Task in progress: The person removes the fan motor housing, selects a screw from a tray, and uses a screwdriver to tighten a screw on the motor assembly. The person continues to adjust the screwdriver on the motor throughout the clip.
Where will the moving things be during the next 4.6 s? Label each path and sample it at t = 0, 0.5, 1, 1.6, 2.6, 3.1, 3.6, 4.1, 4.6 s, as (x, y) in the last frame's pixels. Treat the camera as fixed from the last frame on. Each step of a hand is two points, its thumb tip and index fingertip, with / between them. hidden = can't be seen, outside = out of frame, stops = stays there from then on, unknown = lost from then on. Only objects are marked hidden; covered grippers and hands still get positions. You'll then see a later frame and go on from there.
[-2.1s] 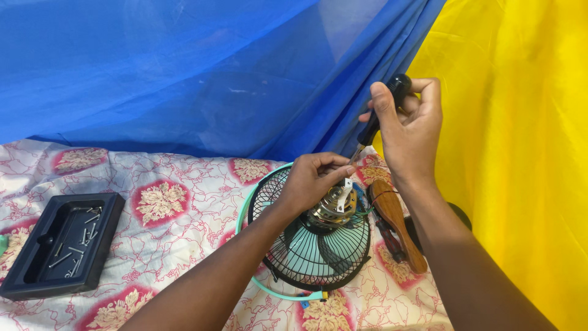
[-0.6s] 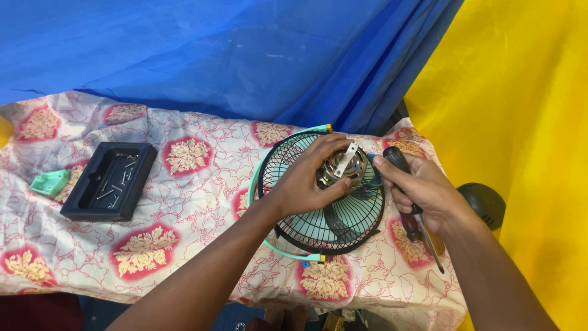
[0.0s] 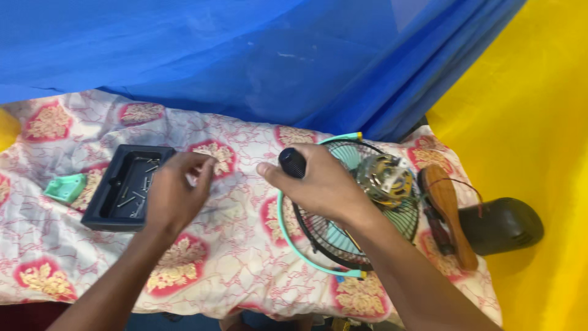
black-handled screwdriver: (301, 175) (250, 170) (260, 174) (372, 197) (383, 181) (379, 190) (370, 185) (370, 180) (367, 183)
left hand: (211, 164)/(211, 163) (160, 181)/(145, 176) (167, 170)/(146, 167) (333, 152)/(333, 158) (351, 189)/(354, 145) (346, 196)/(357, 148) (345, 191)/(358, 144) stops
right hand: (262, 169)/(289, 185) (222, 176)/(250, 190) (230, 172)/(249, 180) (343, 177)/(350, 171) (358, 167)/(363, 167) (353, 173)/(360, 173) (346, 169)/(355, 167) (337, 173)/(352, 172) (340, 174)/(356, 177)

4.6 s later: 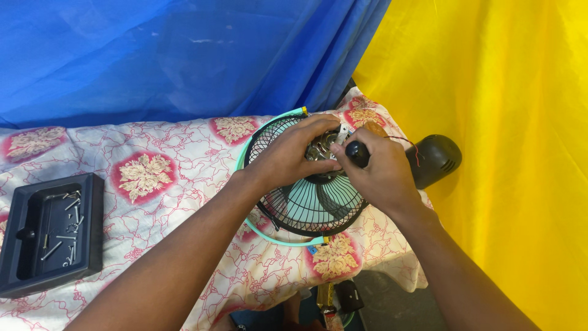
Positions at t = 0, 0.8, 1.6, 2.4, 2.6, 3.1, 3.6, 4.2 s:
black-handled screwdriver: (357, 154) (354, 158) (388, 93) (400, 84) (393, 82) (381, 70) (382, 72) (374, 65)
left hand: (336, 167)/(338, 122) (338, 169)/(337, 124) (332, 155)/(331, 123) (334, 154)/(331, 123) (334, 154)/(330, 123) (345, 150)/(321, 126) (335, 152)/(331, 144) (332, 153)/(332, 146)
right hand: (332, 150)/(345, 150) (343, 165)/(343, 147) (399, 15)/(396, 50) (416, 5)/(409, 46) (401, 6)/(396, 44) (444, 5)/(388, 26) outside/(396, 17) (423, 1)/(379, 12)

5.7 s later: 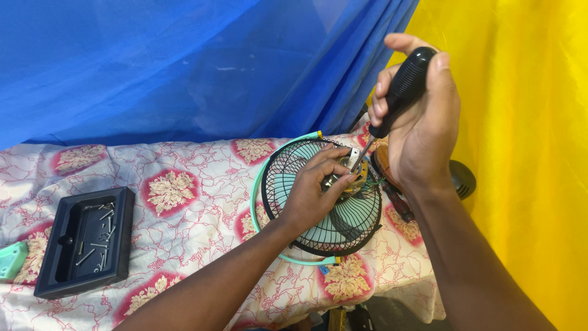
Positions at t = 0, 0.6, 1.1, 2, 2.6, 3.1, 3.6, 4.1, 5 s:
black-handled screwdriver: (392, 106) (387, 106) (383, 102) (387, 102) (393, 108) (388, 107) (389, 107) (394, 113) (378, 109)
right hand: (437, 54)/(401, 53) (431, 52)/(387, 58) (428, 46)/(381, 56) (418, 16)/(390, 60) (412, 15)/(410, 65) (418, 18)/(397, 71) (427, 48)/(400, 54) (399, 50)/(402, 60) (395, 59)/(379, 67)

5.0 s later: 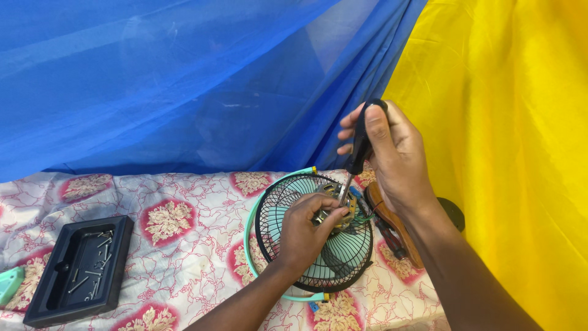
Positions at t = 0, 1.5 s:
black-handled screwdriver: (359, 152) (375, 155)
right hand: (371, 110)/(360, 115) (358, 118)/(383, 122)

